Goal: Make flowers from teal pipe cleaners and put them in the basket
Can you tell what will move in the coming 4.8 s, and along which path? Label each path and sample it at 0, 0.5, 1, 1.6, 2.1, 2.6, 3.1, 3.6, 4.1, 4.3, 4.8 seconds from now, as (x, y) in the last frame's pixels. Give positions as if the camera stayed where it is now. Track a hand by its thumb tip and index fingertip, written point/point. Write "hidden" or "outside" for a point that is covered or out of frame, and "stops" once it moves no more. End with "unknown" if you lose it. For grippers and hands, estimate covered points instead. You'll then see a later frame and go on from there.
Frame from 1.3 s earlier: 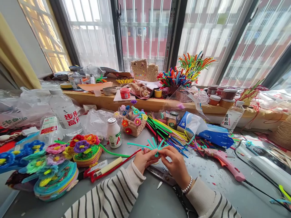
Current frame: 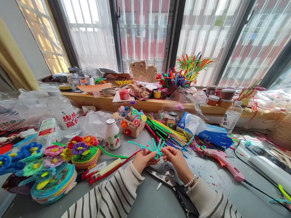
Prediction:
right hand: (163, 150)/(162, 153) (162, 152)/(160, 156) (163, 151)/(161, 154) (163, 153)/(162, 157) (164, 153)/(165, 156) (165, 154)/(162, 151) (163, 156)/(162, 157) (163, 154)/(163, 157) (164, 155)/(160, 155) (162, 156)/(160, 158) (161, 154)/(161, 158)

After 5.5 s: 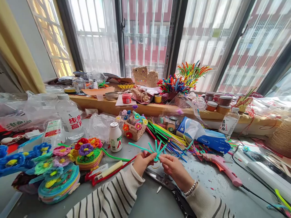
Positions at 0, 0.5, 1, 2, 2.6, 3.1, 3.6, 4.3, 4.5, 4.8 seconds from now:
teal pipe cleaner flower: (157, 155) (158, 156) (160, 158) (157, 155) (159, 156) (159, 156) (158, 156) (159, 155) (163, 161) (160, 156)
left hand: (159, 154)/(155, 157) (160, 156)/(156, 158) (164, 163)/(159, 162) (161, 159)/(159, 158) (161, 156)/(159, 159) (159, 157)/(158, 158) (159, 155)/(157, 157) (161, 157)/(156, 159) (164, 163)/(159, 164) (160, 158)/(156, 158)
right hand: (162, 157)/(161, 162) (162, 156)/(163, 162) (162, 156)/(163, 160) (166, 153)/(165, 152) (167, 152)/(166, 154) (165, 158)/(160, 156) (165, 160)/(158, 156) (165, 153)/(165, 160) (164, 154)/(166, 161) (166, 156)/(164, 157)

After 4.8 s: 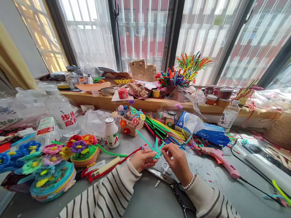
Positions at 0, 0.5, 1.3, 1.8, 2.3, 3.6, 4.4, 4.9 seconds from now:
teal pipe cleaner flower: (157, 151) (156, 150) (152, 148) (155, 151) (160, 153) (155, 149) (158, 154) (158, 151)
left hand: (157, 153)/(154, 153) (158, 152)/(152, 154) (153, 149)/(150, 152) (158, 153)/(153, 156) (156, 156)/(159, 155) (155, 149)/(154, 149) (161, 159)/(159, 160) (159, 154)/(157, 155)
right hand: (163, 151)/(162, 151) (162, 154)/(159, 154) (159, 152)/(158, 156) (161, 155)/(158, 155) (159, 153)/(160, 158) (160, 151)/(159, 154) (160, 151)/(163, 157) (160, 151)/(161, 156)

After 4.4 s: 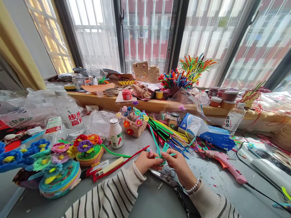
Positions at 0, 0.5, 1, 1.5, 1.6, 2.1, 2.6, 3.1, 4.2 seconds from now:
left hand: (165, 161)/(162, 161) (163, 155)/(160, 157) (164, 159)/(161, 161) (164, 164)/(159, 164) (165, 163)/(160, 162) (162, 155)/(159, 156) (162, 158)/(160, 159) (162, 154)/(161, 155) (159, 152)/(159, 154)
right hand: (163, 153)/(167, 159) (164, 152)/(165, 158) (162, 154)/(163, 159) (163, 154)/(163, 162) (162, 154)/(164, 162) (168, 149)/(167, 150) (169, 148)/(168, 151) (167, 149)/(169, 148) (166, 155)/(160, 153)

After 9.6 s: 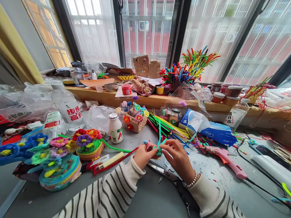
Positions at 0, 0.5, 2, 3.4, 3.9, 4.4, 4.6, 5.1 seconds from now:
right hand: (165, 151)/(159, 147) (165, 151)/(161, 150) (166, 149)/(164, 144) (167, 148)/(164, 150) (165, 150)/(161, 151) (164, 149)/(160, 151) (165, 148)/(161, 150) (168, 145)/(166, 146)

